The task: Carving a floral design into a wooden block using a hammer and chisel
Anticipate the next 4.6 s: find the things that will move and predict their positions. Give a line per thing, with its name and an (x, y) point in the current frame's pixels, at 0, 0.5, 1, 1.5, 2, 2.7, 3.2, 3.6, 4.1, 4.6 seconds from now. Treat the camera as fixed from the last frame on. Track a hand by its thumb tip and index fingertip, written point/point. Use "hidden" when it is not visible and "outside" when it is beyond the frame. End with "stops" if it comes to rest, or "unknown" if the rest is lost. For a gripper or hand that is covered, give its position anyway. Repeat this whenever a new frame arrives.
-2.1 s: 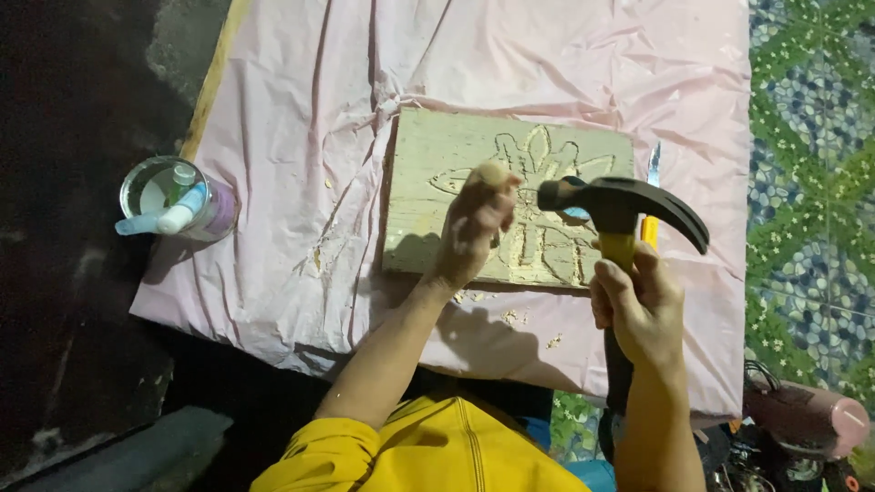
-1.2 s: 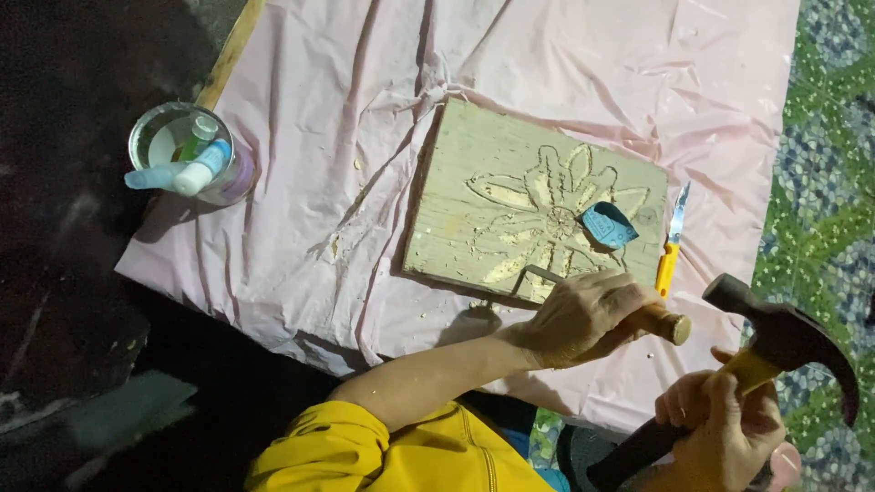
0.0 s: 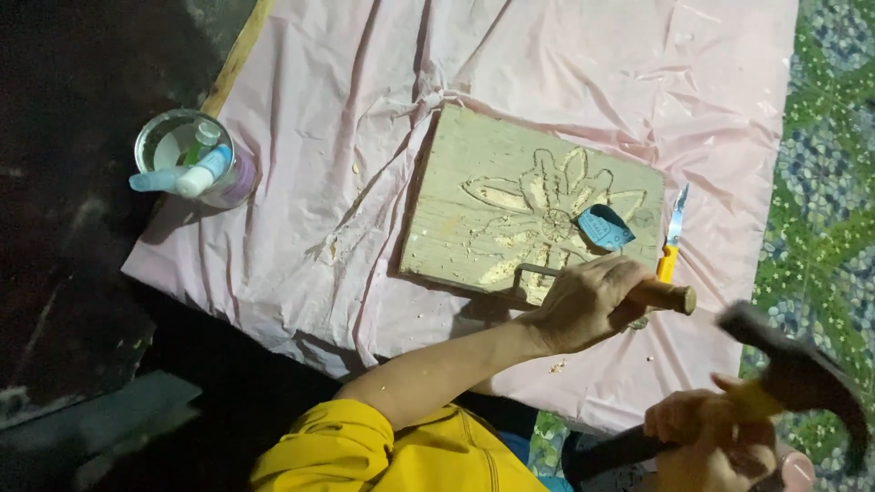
claw hammer with yellow and black handle: (738, 403) (725, 402) (727, 406) (741, 410) (740, 404) (729, 375) (703, 285) (660, 229) (626, 237) (627, 239)
chisel with wooden handle: (612, 286) (613, 286) (619, 300) (614, 289) (612, 287) (606, 277) (593, 242) (550, 201) (466, 221) (443, 239)
left hand: (653, 301)/(650, 281) (652, 297)/(654, 281) (664, 314)/(666, 300) (663, 309)/(663, 287) (646, 300)/(654, 281) (631, 289)/(637, 266) (631, 240)/(626, 229) (605, 221)/(593, 205) (497, 238)/(499, 217) (481, 278)/(485, 236)
right hand: (742, 448)/(713, 373) (710, 393)/(693, 392) (714, 398)/(694, 393) (726, 394)/(711, 390) (728, 391)/(716, 385) (714, 368)/(696, 369) (686, 277)/(678, 269) (652, 221)/(637, 212) (619, 225)/(603, 219) (619, 229)/(606, 224)

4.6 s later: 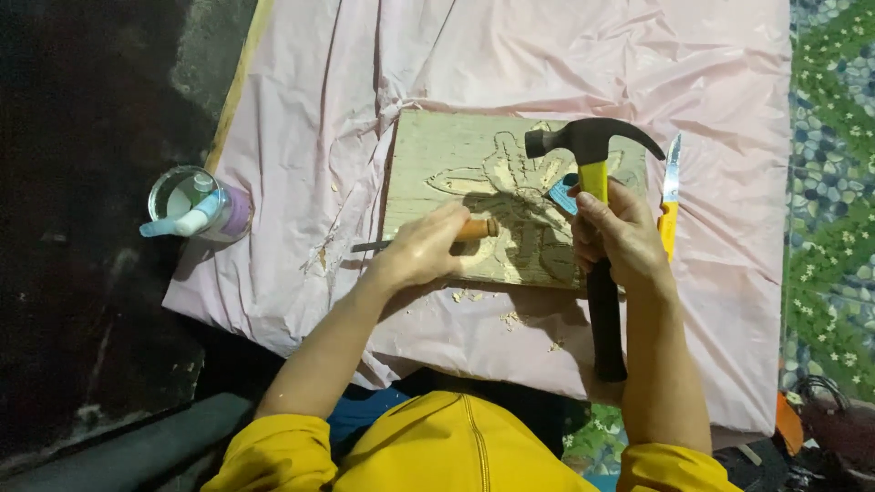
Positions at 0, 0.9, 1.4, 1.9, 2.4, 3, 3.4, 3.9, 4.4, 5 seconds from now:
claw hammer with yellow and black handle: (595, 202) (584, 206) (580, 207) (575, 208) (588, 201) (614, 190) (611, 194) (593, 203) stops
chisel with wooden handle: (428, 238) (436, 233) (407, 253) (418, 249) (499, 209) (527, 199) (459, 156) (472, 169) (453, 175) (406, 188)
left hand: (470, 269)/(470, 227) (466, 243)/(470, 221) (444, 278)/(445, 241) (450, 265)/(452, 240) (542, 216)/(547, 197) (568, 191)/(569, 146) (454, 117)/(472, 115) (470, 140)/(466, 138) (444, 134)/(446, 136) (396, 142)/(397, 154)
right hand: (581, 193)/(572, 192) (570, 198)/(564, 196) (563, 199)/(558, 198) (558, 203)/(556, 202) (570, 195)/(567, 191) (599, 185)/(602, 192) (603, 184)/(592, 182) (583, 193)/(574, 192) stops

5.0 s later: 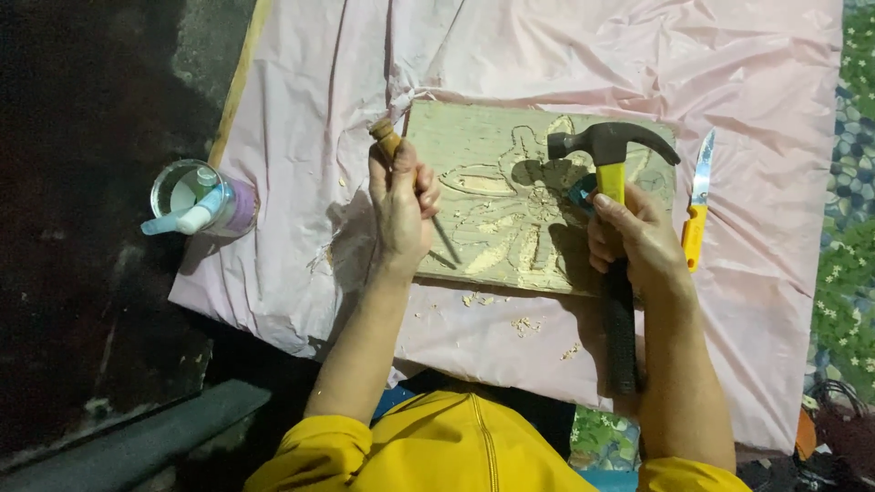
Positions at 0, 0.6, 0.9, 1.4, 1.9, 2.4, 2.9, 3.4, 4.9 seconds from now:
claw hammer with yellow and black handle: (611, 206) (611, 208) (609, 208) (608, 213) (550, 134) (530, 137) (550, 107) (533, 85) (542, 117)
chisel with wooden handle: (414, 189) (435, 187) (464, 182) (465, 189) (469, 191) (478, 192) (470, 183) (467, 178) (455, 184)
left hand: (405, 140)/(406, 152) (424, 150)/(440, 155) (455, 160)/(468, 149) (475, 177)/(477, 165) (490, 184)/(490, 179) (497, 182)/(493, 178) (488, 171)/(492, 168) (481, 153)/(483, 155) (465, 159)/(467, 154)
right hand: (598, 197)/(590, 196) (596, 197)/(594, 197) (596, 201)/(590, 197) (593, 211)/(581, 204) (530, 163)/(538, 159) (523, 155)/(527, 152) (538, 138)/(522, 91) (515, 107)/(520, 102) (526, 138)/(547, 143)

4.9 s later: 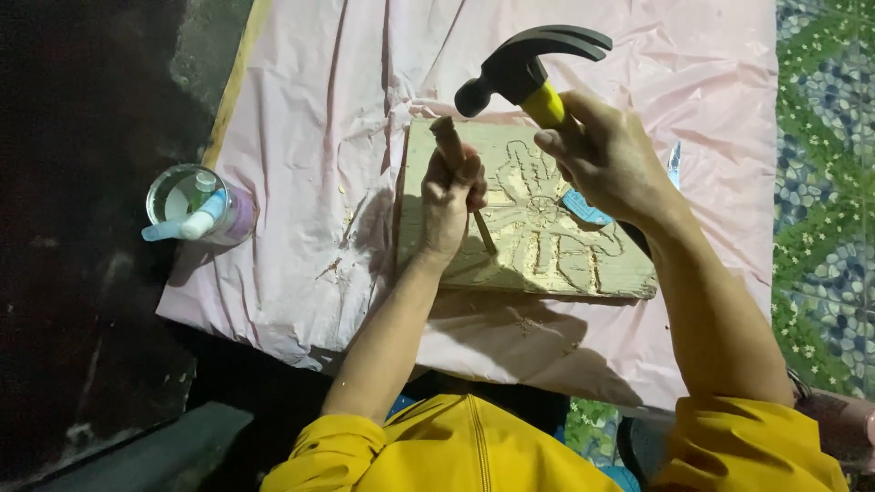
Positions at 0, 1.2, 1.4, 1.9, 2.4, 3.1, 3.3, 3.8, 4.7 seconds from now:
claw hammer with yellow and black handle: (554, 120) (550, 124) (544, 135) (546, 135) (541, 132) (513, 149) (534, 132) (533, 145) (537, 158)
chisel with wooden handle: (465, 184) (464, 187) (466, 189) (472, 194) stops
left hand: (476, 160)/(474, 157) (475, 171)/(474, 158) (479, 171)/(477, 161) (488, 184)/(482, 169) (489, 175)/(482, 169) (489, 179)/(482, 181) (480, 172)/(474, 170) (483, 175)/(474, 172) (486, 181)/(476, 174)
right hand: (538, 140)/(558, 144) (526, 144)/(540, 140) (523, 152)/(533, 147) (527, 152)/(535, 144) (527, 158)/(520, 126) (503, 171)/(501, 162) (518, 156)/(521, 135) (511, 164)/(511, 137) (520, 179)/(515, 145)

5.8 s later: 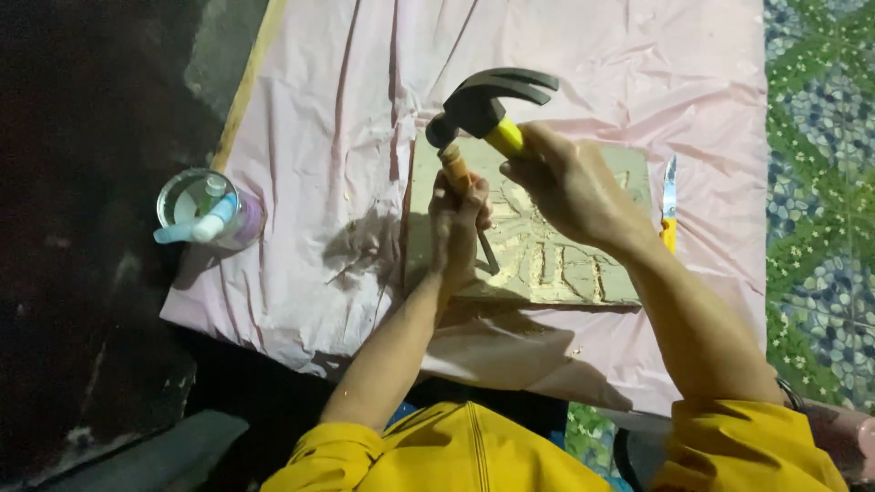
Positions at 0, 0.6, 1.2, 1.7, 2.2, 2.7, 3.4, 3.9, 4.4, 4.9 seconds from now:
claw hammer with yellow and black handle: (520, 152) (533, 157) (505, 166) (524, 161) (506, 144) (551, 171) (526, 171) (557, 207) (571, 225) (569, 227)
left hand: (482, 177)/(473, 183) (482, 181)/(475, 181) (462, 177)/(455, 180) (466, 180)/(461, 178) (471, 178)/(464, 179) (462, 175)/(455, 179) (469, 178)/(458, 176) (469, 181)/(460, 183) (470, 175)/(463, 178) (468, 174)/(460, 176)
right hand: (509, 169)/(519, 168) (520, 173)/(524, 165) (493, 179)/(500, 178) (513, 175)/(512, 163) (499, 165)/(502, 154) (536, 183)/(533, 157) (505, 186)/(508, 163) (544, 194)/(529, 182) (565, 201)/(553, 201) (558, 203)/(547, 202)

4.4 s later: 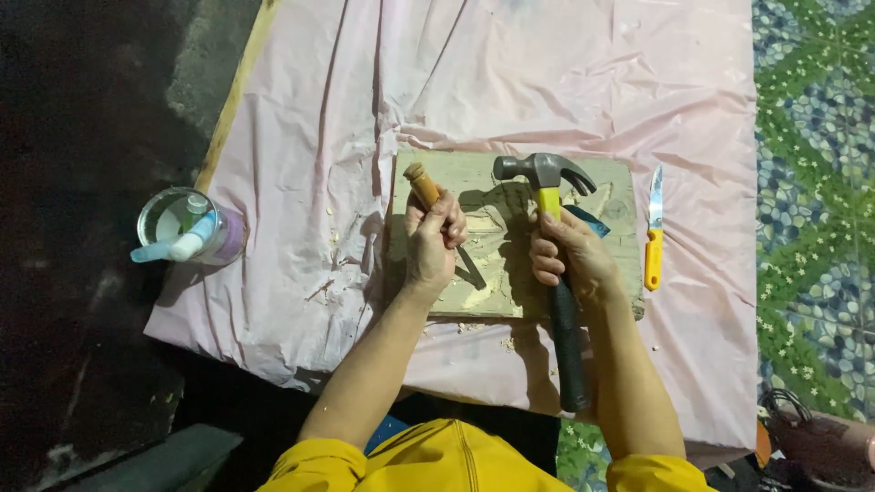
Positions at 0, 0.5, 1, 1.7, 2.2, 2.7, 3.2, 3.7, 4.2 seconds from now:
claw hammer with yellow and black handle: (552, 239) (550, 241) (548, 241) (545, 241) (543, 242) (543, 243) (599, 252) (610, 261) (598, 224)
chisel with wooden handle: (446, 223) (446, 224) (444, 224) (445, 223) (445, 224) (444, 223) (466, 208) (490, 220) (479, 208)
left hand: (448, 191)/(441, 193) (446, 189)/(439, 191) (444, 190)/(438, 193) (445, 189)/(440, 193) (443, 188)/(439, 192) (439, 187)/(439, 196) (473, 180)/(471, 186) (512, 196)/(511, 206) (496, 180)/(494, 182)
right hand: (545, 215)/(533, 215) (539, 217)/(528, 216) (536, 219)/(527, 218) (530, 224)/(522, 214) (529, 226)/(521, 217) (529, 224)/(522, 222) (592, 237)/(579, 238) (600, 256)/(592, 251) (585, 218)/(578, 212)

